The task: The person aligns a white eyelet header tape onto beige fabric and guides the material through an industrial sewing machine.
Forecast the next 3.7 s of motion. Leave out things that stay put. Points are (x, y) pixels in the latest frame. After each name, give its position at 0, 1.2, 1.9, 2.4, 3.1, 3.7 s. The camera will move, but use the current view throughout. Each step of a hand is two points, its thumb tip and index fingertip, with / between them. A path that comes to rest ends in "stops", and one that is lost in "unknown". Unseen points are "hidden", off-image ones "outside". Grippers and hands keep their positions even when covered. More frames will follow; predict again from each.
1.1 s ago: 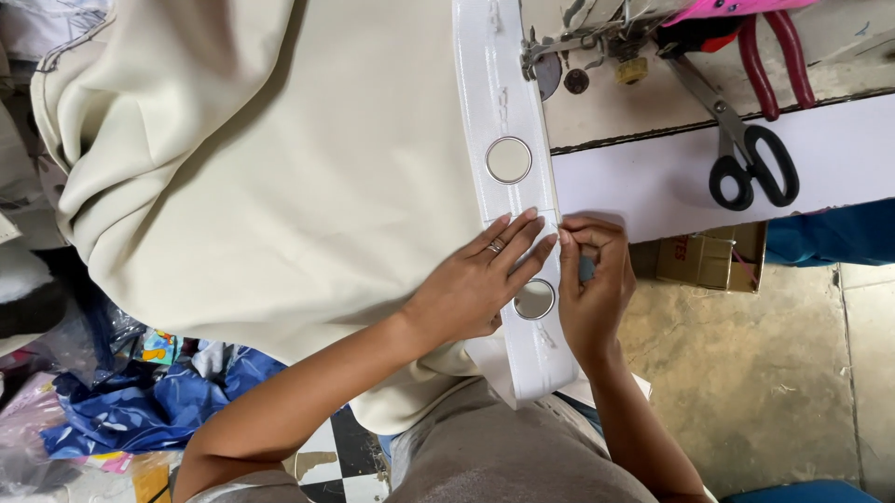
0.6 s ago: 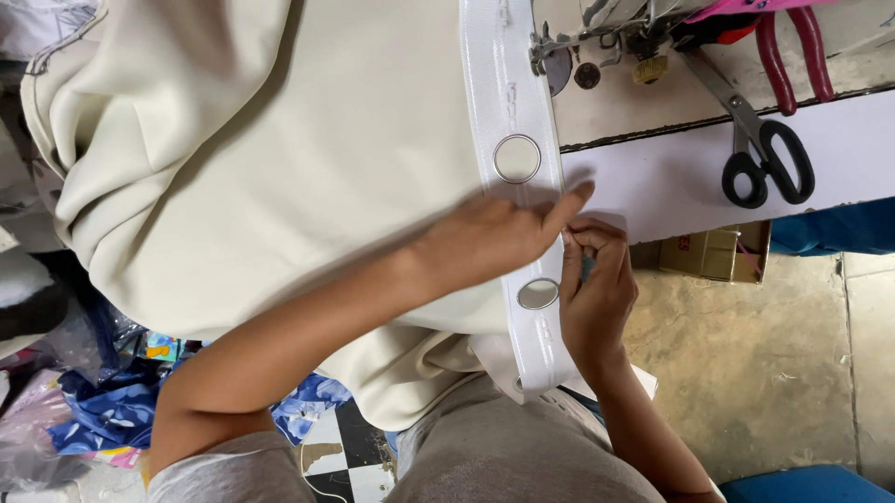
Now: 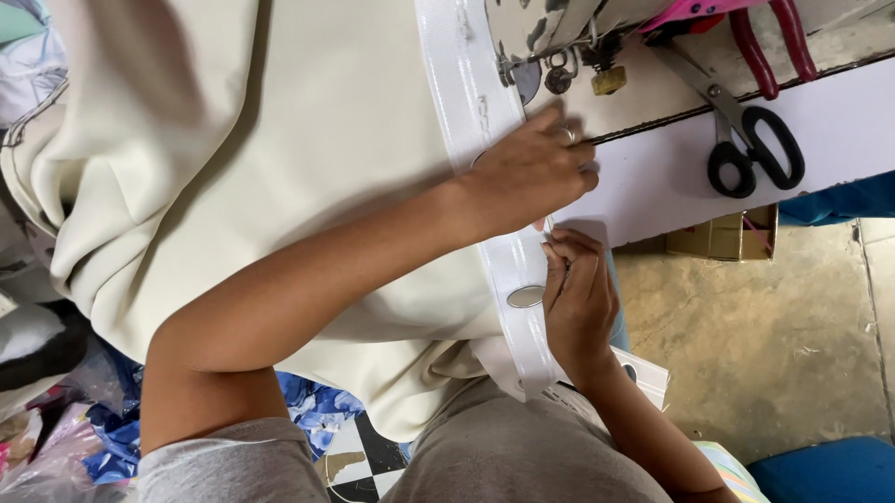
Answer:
beige curtain fabric: (273, 189) (290, 161) (300, 153) (308, 154) (290, 166) (293, 156)
left hand: (568, 176)/(580, 185) (534, 202)/(536, 209) (550, 230)/(552, 226) (552, 232)/(551, 227) (544, 234)/(574, 200) (544, 225)/(553, 235)
right hand: (549, 245)/(555, 250) (545, 241)/(550, 251) (549, 248)/(557, 263) (558, 240)/(564, 261) (558, 252)/(565, 271) (554, 254)/(564, 271)

